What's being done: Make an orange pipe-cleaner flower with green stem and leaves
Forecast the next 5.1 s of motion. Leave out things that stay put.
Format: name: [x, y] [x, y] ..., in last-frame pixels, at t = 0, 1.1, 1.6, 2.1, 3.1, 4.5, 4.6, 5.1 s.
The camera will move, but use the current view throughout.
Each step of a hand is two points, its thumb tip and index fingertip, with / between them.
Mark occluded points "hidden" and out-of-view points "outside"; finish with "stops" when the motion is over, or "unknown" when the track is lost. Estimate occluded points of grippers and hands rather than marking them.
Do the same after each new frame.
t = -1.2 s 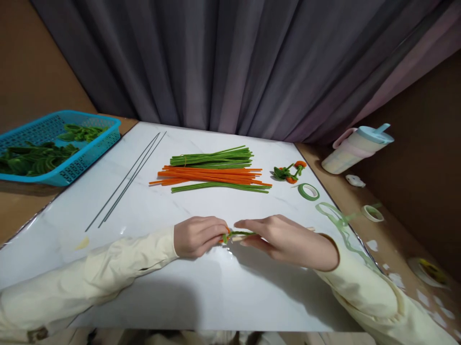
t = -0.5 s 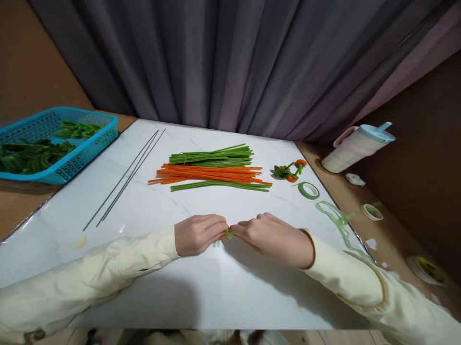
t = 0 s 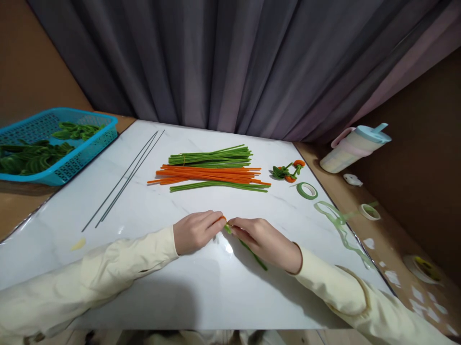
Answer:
wooden stick: hidden hidden [239, 233] [247, 228] [267, 214] [243, 224] [244, 222] [245, 227]
left hand: [220, 226]/[226, 223] [221, 226]/[227, 225] [219, 224]/[226, 221] [218, 228]/[227, 226] [218, 222]/[224, 223] [224, 218]/[230, 214] [224, 217]/[230, 213] [225, 221]/[226, 214]
right hand: [232, 228]/[228, 233] [238, 235]/[227, 237] [243, 237]/[229, 224] [254, 244]/[232, 239] [271, 219]/[258, 212] [231, 224]/[232, 239] [230, 223]/[233, 236] [251, 229]/[241, 233]

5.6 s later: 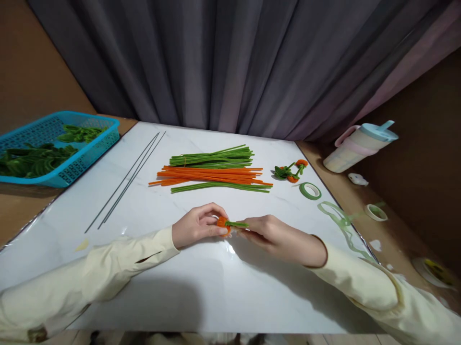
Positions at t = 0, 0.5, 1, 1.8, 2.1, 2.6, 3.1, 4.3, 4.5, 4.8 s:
orange pipe-cleaner flower with green stem: [228, 225] [227, 231] [227, 234] [228, 237] [229, 240] [227, 238] [221, 207] [228, 224] stops
wooden stick: [243, 230] [241, 233] [283, 276] [275, 273] [275, 275] [270, 273] [300, 240] [281, 225] [280, 229] [275, 230]
left hand: [228, 231]/[225, 220] [226, 238]/[231, 231] [221, 237]/[234, 231] [220, 238]/[233, 234] [221, 242]/[234, 238] [220, 240]/[234, 235] [220, 210]/[218, 203] [229, 234]/[228, 222] [228, 233]/[230, 222] [223, 234]/[232, 222]
right hand: [241, 233]/[237, 241] [233, 238]/[236, 248] [232, 238]/[226, 245] [233, 237]/[229, 247] [233, 242]/[229, 247] [233, 238]/[233, 245] [276, 204]/[274, 199] [243, 226]/[251, 234] [240, 224]/[245, 233] [236, 223]/[243, 234]

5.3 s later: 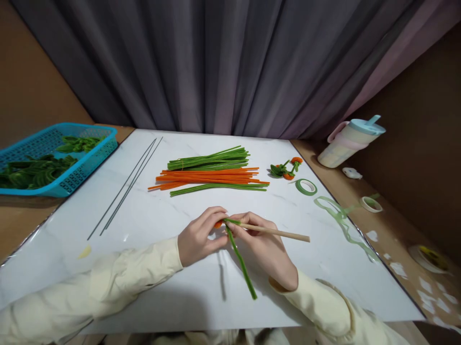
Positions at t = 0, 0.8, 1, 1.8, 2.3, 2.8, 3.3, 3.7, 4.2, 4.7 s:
orange pipe-cleaner flower with green stem: [225, 223] [224, 221] [223, 221] [222, 218] [222, 220] [221, 218] [223, 223] [222, 220] [214, 209] [216, 208]
wooden stick: [273, 232] [272, 228] [271, 231] [270, 230] [271, 234] [245, 226] [238, 251] [238, 251] [235, 214] [261, 254]
left hand: [227, 234]/[230, 218] [217, 222]/[228, 220] [218, 217]/[226, 219] [220, 215]/[226, 211] [222, 214]/[226, 214] [224, 212]/[226, 217] [227, 220]/[229, 223] [225, 212]/[226, 218] [215, 205]/[218, 200] [214, 205]/[218, 200]
right hand: [231, 223]/[234, 232] [230, 221]/[238, 232] [230, 222]/[234, 233] [229, 220]/[233, 230] [229, 224]/[229, 231] [246, 239]/[267, 247] [227, 221]/[232, 228] [235, 227]/[241, 233] [238, 221]/[234, 227] [226, 218]/[221, 216]

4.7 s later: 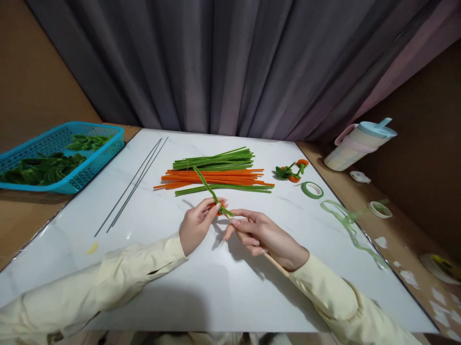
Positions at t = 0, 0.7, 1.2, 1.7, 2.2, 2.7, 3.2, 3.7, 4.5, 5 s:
orange pipe-cleaner flower with green stem: [221, 209] [225, 214] [226, 216] [227, 219] [228, 219] [225, 217] [227, 221] stops
wooden stick: [269, 258] [272, 268] hidden hidden hidden [260, 261] hidden hidden [256, 197] [267, 213]
left hand: [219, 206]/[223, 201] [220, 219]/[231, 206] [221, 218]/[231, 207] [222, 222]/[233, 212] [222, 224]/[233, 214] [220, 218]/[229, 212] [224, 223]/[231, 217] [223, 221]/[230, 216] [229, 212]/[227, 213] [231, 214]/[228, 218]
right hand: [231, 220]/[226, 217] [229, 225]/[228, 234] [226, 224]/[220, 225] [227, 225]/[232, 239] [228, 224]/[233, 238] [230, 225]/[227, 239] [229, 229]/[235, 239] [230, 231]/[233, 238] [250, 218]/[239, 215] [237, 219]/[238, 226]

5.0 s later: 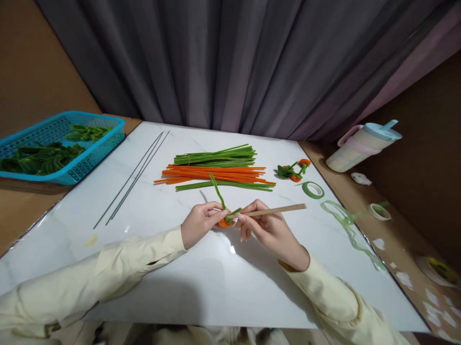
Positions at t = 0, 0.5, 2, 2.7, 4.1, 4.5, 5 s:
orange pipe-cleaner flower with green stem: [226, 218] [229, 225] [227, 226] [227, 228] [228, 221] stops
wooden stick: [272, 211] [258, 202] [258, 221] [256, 226] [231, 209] stops
left hand: [232, 211]/[229, 215] [237, 219]/[231, 222] [233, 222]/[232, 223] [235, 223]/[233, 224] [234, 214]/[230, 217] [235, 218]/[231, 221] [235, 215]/[229, 218]
right hand: [239, 216]/[239, 223] [236, 216]/[238, 222] [232, 229]/[230, 234] [232, 232]/[231, 234] [232, 227]/[233, 226] [238, 224]/[240, 228] [233, 229]/[236, 228]

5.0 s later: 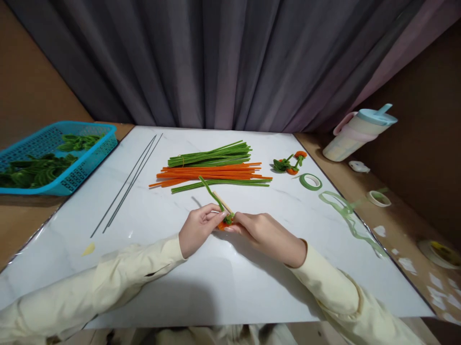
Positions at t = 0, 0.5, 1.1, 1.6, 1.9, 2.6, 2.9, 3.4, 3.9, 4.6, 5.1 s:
orange pipe-cleaner flower with green stem: [225, 220] [224, 223] [223, 218] [223, 218] [224, 219] [224, 219] [224, 222] [226, 226] [226, 226] [226, 239] [232, 224]
left hand: [230, 213]/[225, 217] [230, 215]/[225, 219] [219, 218]/[224, 214] [219, 219]/[226, 216] [220, 219]/[227, 216] [222, 217]/[225, 217] [224, 221]/[228, 223] [229, 220]/[228, 221] [230, 218]/[228, 220] [233, 231]/[233, 232] [232, 224]/[233, 220]
right hand: [229, 228]/[233, 226] [236, 228]/[231, 225] [228, 218]/[237, 238] [226, 217]/[225, 226] [223, 228]/[223, 228] [231, 230]/[233, 227] [234, 223]/[227, 229] [226, 215]/[229, 221] [239, 238]/[232, 240] [253, 227]/[241, 234] [250, 227]/[243, 230]

